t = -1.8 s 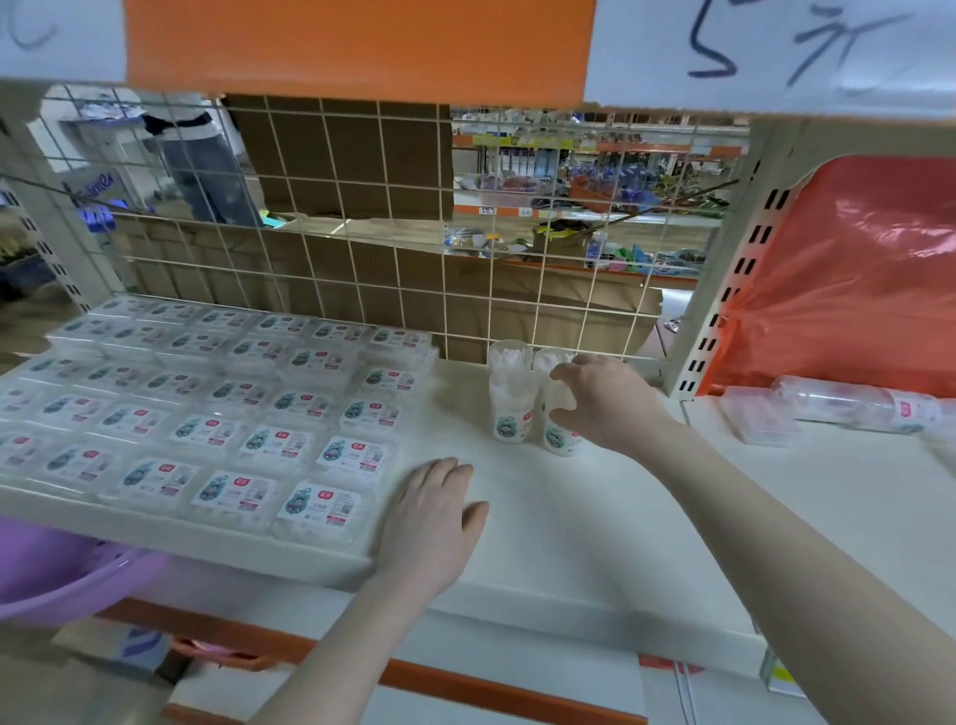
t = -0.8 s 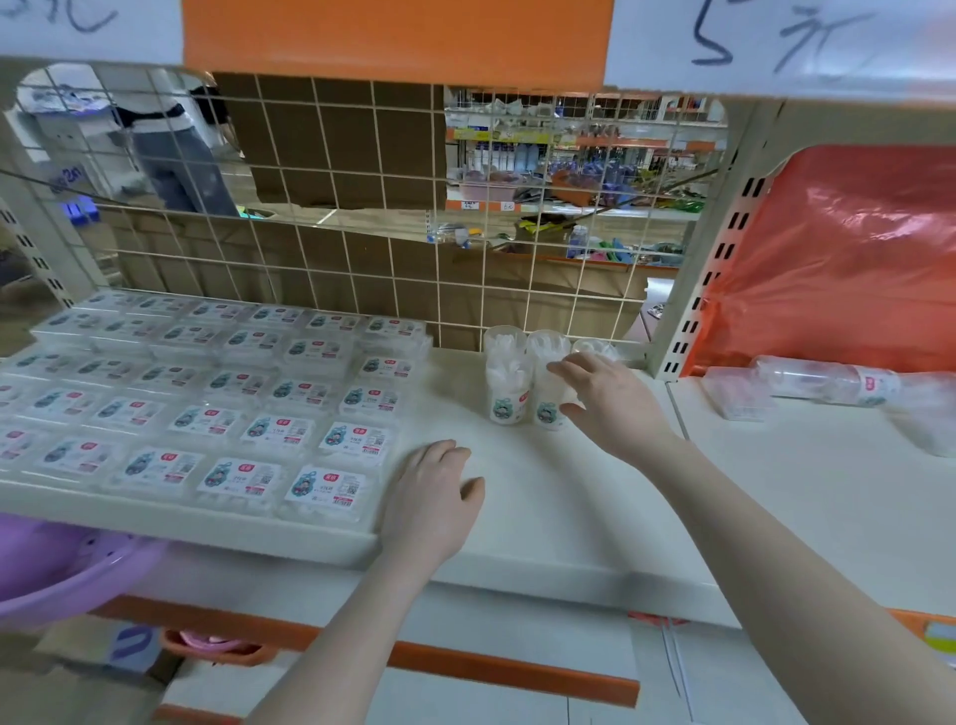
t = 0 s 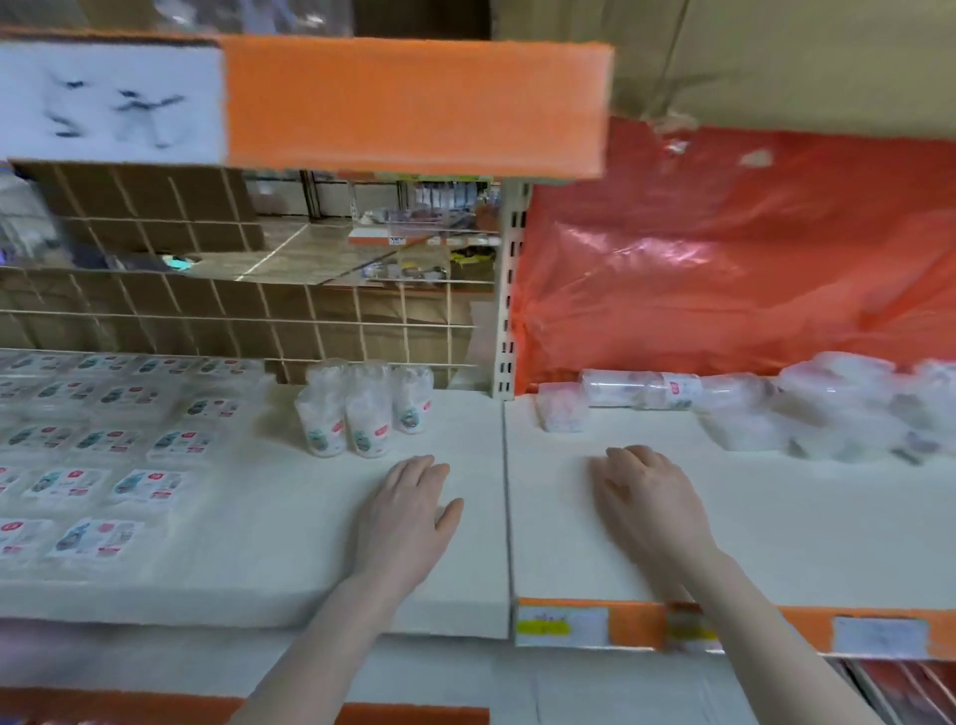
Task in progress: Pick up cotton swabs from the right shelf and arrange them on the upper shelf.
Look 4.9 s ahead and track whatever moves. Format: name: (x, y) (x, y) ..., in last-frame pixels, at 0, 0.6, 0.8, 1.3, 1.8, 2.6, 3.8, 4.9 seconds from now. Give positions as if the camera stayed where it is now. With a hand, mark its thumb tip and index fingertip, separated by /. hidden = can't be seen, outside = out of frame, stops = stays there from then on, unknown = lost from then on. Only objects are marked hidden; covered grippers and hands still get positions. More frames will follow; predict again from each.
flat rectangular cotton swab box: (563, 407) (563, 407) (571, 403) (569, 417) (570, 438) (568, 444) (544, 463) (227, 533)
round cotton swab jar: (671, 392) (671, 392) (671, 392) (670, 395) (672, 417) (672, 416) (690, 423) (425, 465)
left hand: (459, 488)/(450, 447) (599, 422)/(580, 390) (590, 412)/(573, 384) (582, 426)/(567, 394) (591, 438)/(564, 416) (581, 450)/(553, 430) (563, 481)/(536, 431) (217, 575)/(216, 474)
right hand: (611, 488)/(615, 483) (721, 437)/(719, 414) (708, 417)/(700, 391) (697, 401)/(681, 382) (676, 425)/(674, 398) (661, 409)/(661, 374) (707, 423)/(689, 395) (414, 479)/(416, 421)

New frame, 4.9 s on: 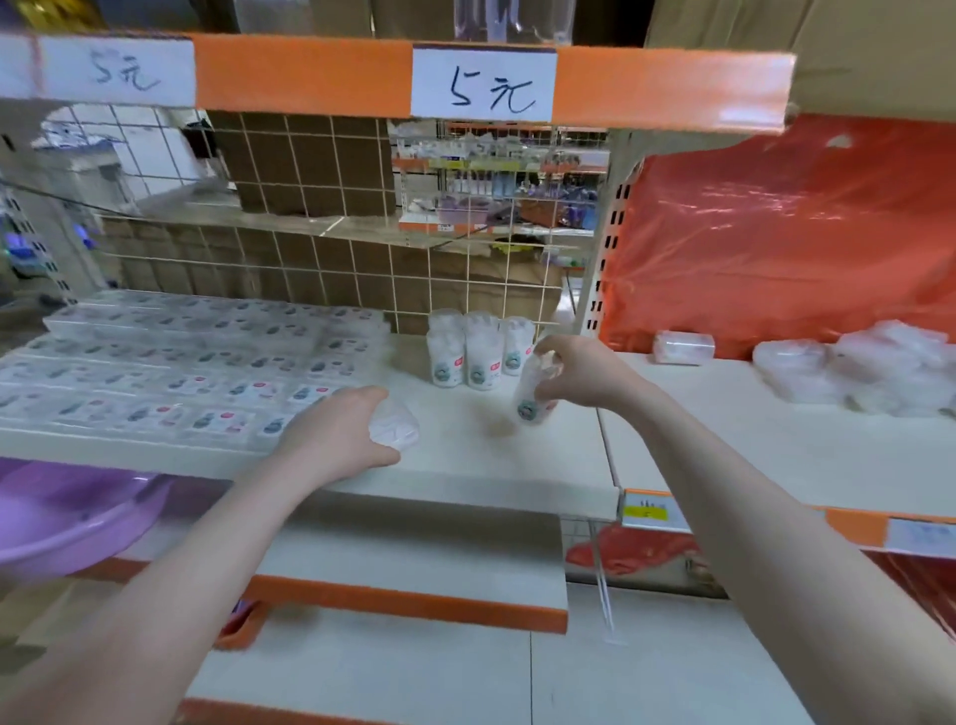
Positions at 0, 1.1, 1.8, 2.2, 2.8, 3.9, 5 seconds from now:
flat rectangular cotton swab box: (391, 425) (401, 385) (376, 376) (286, 379) (285, 373) (303, 359) (345, 342)
round cotton swab jar: (536, 389) (531, 368) (522, 365) stops
left hand: (397, 447)/(386, 378) (402, 406)/(395, 358) (378, 393)/(373, 346) (288, 398)/(293, 339) (285, 390)/(300, 339) (305, 342)/(324, 337) (343, 357)/(363, 321)
right hand: (538, 391)/(533, 350) (525, 364)/(522, 328) (502, 345)/(509, 318) (411, 377)/(426, 358) (390, 396)/(402, 387) stops

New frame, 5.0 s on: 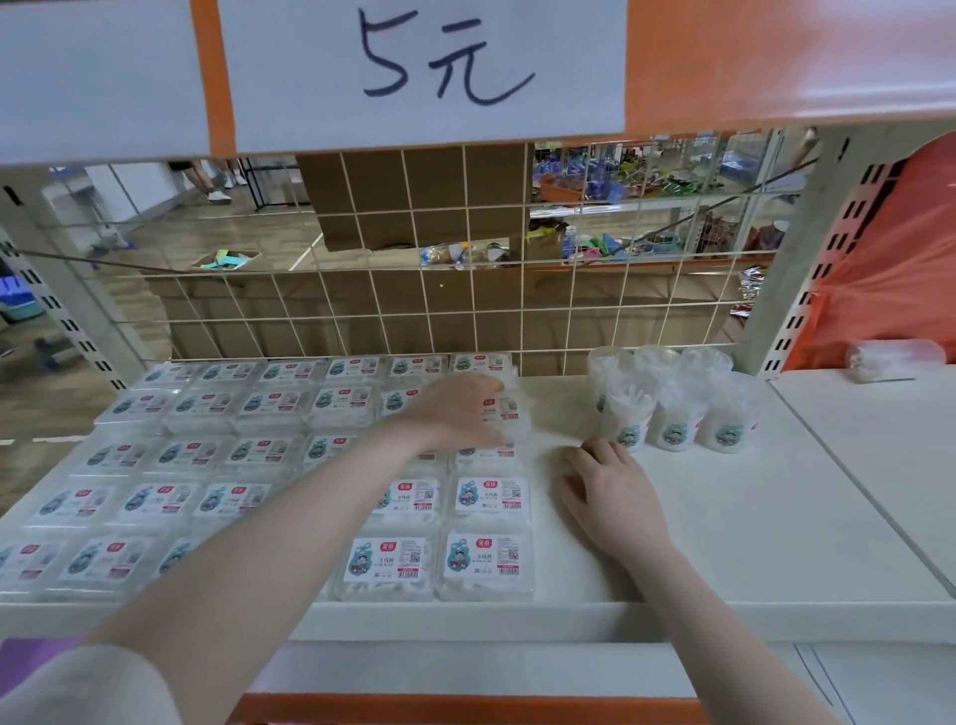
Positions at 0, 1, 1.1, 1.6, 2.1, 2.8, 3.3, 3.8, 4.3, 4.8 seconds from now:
flat rectangular cotton swab box: (496, 411) (492, 395) (491, 396) (475, 396) stops
round cotton swab jar: (895, 360) (895, 360) (895, 360) (895, 360) (895, 360) (895, 360) (895, 360) (897, 358) (906, 371) (904, 380)
left hand: (499, 433)/(504, 377) (491, 411)/(493, 374) (493, 414)/(492, 375) (508, 461)/(510, 409) (696, 538)/(693, 445) outside outside (943, 370)/(921, 328) (931, 369)/(934, 338) (916, 394)/(928, 345)
right hand: (565, 474)/(571, 466) (571, 493)/(578, 480) (569, 487)/(572, 471) (687, 550)/(712, 512) (879, 620)/(922, 576) outside outside outside outside outside

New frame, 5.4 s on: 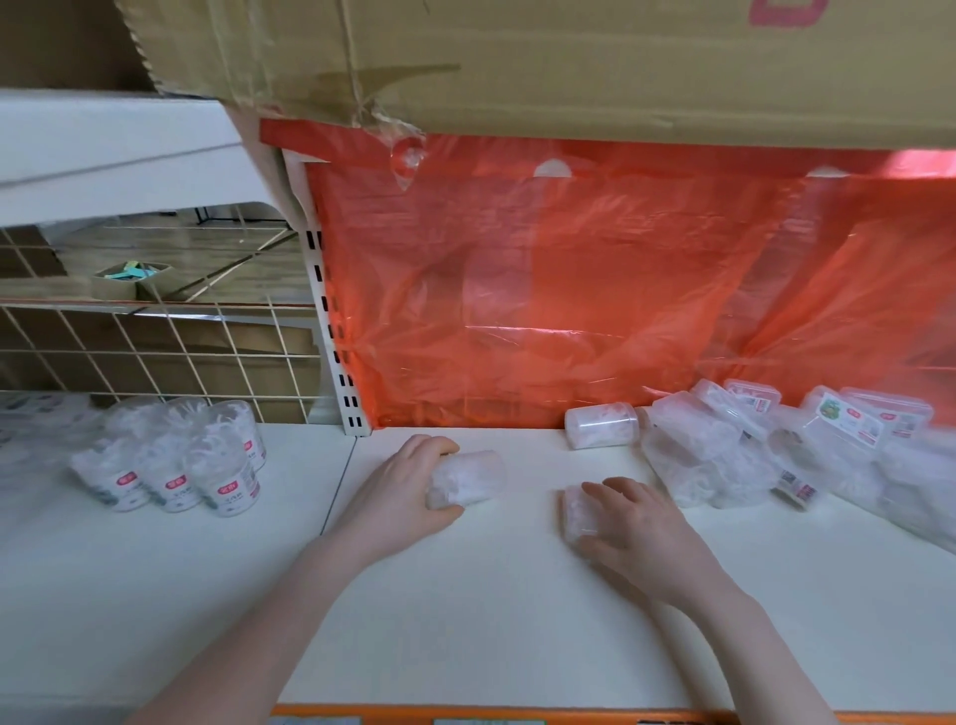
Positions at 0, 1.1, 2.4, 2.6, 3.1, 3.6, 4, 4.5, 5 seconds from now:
round cotton swab jar: (463, 478) (461, 492) (22, 532) (37, 543) (23, 561) (49, 551) (73, 526) (87, 515) (88, 515)
flat rectangular cotton swab box: (584, 514) (563, 531) (187, 580) (188, 586) (209, 592) (214, 589) (210, 590) stops
left hand: (457, 503)/(457, 449) (471, 496)/(465, 438) (31, 480)/outside (68, 484)/outside (83, 483)/outside (1, 551)/(87, 494) (56, 516)/(95, 452) (77, 501)/(100, 441) (86, 497)/(98, 453)
right hand: (570, 531)/(575, 473) (579, 551)/(573, 510) (127, 621)/(168, 551) (132, 623)/(171, 554) (151, 623)/(191, 556) (169, 616)/(193, 554) (165, 611)/(187, 542) (167, 613)/(191, 553) (160, 614)/(187, 562)

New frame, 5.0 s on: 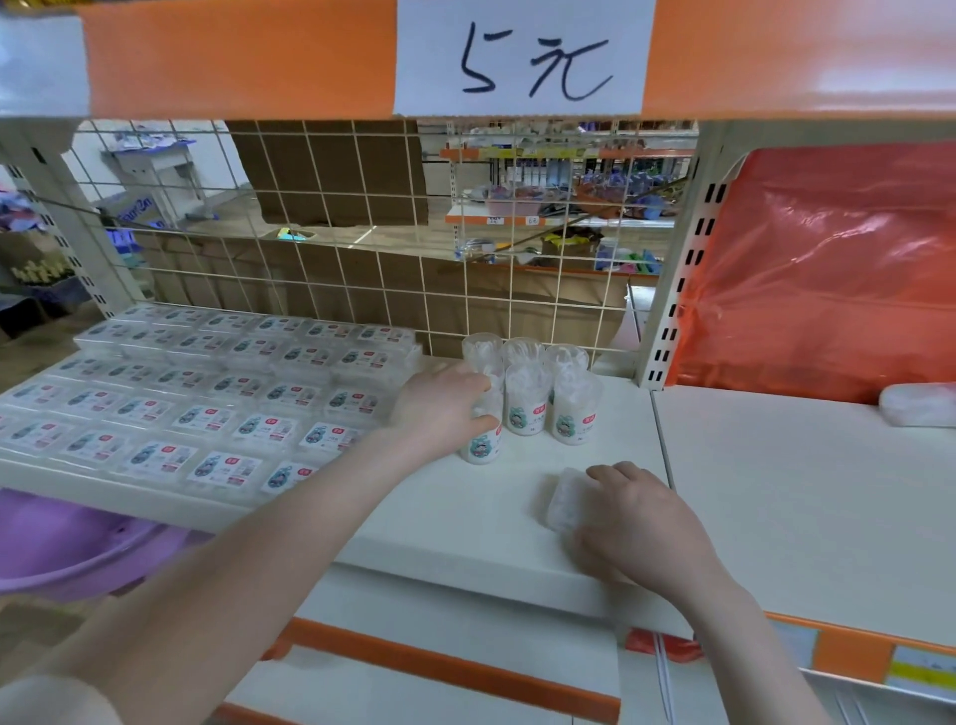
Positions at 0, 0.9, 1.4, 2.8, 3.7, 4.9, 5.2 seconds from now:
flat rectangular cotton swab box: (574, 502) (521, 500) (205, 478) outside outside outside (5, 375)
left hand: (497, 411)/(488, 377) (393, 463)/(376, 424) (126, 475)/(111, 430) outside outside/(2, 408) outside/(6, 412) outside/(3, 417)
right hand: (582, 515)/(583, 477) (524, 518)/(526, 463) (271, 486)/(299, 426) (76, 400)/(113, 369) (22, 356)/(54, 317) (119, 397)/(69, 367) (105, 407)/(79, 364)

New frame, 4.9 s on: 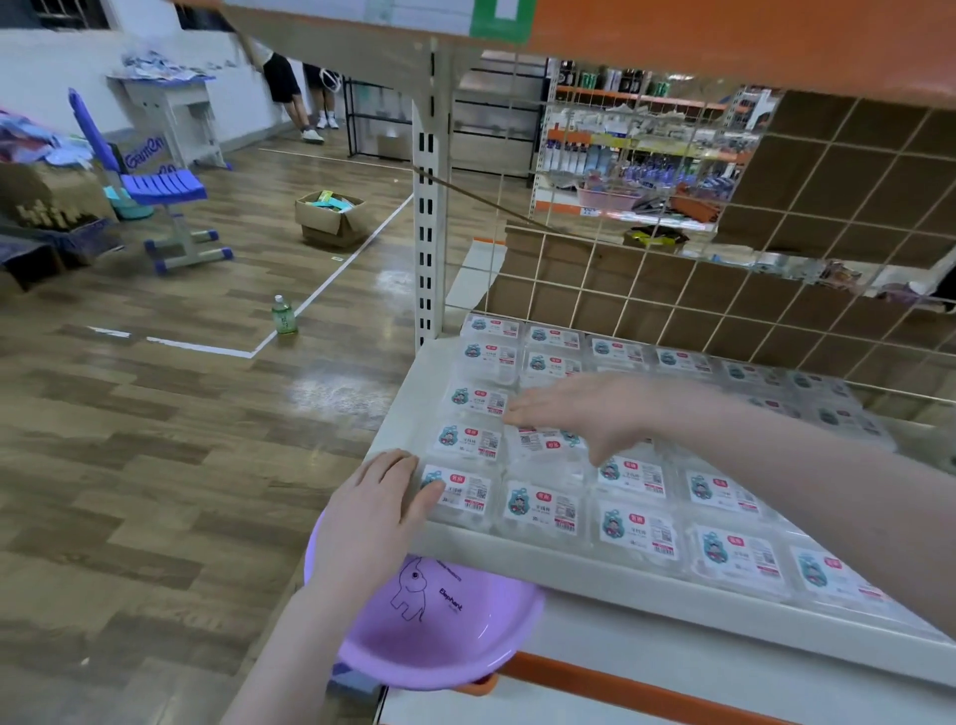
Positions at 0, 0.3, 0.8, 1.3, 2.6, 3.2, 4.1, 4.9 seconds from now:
flat rectangular cotton swab box: (547, 439) (544, 440) (544, 447) (542, 433) (483, 396) (474, 386) (466, 393) hidden
left hand: (431, 478)/(417, 461) (439, 481)/(417, 469) (430, 484)/(412, 472) (433, 481)/(411, 481) (434, 482)/(414, 478) (440, 488)/(420, 462) (495, 511)/(473, 451) outside
right hand: (591, 456)/(499, 408) (571, 467)/(500, 403) (588, 475)/(493, 422) (507, 470)/(538, 405) (486, 418)/(488, 370) (483, 401)/(482, 365) (669, 512)/(690, 487) outside

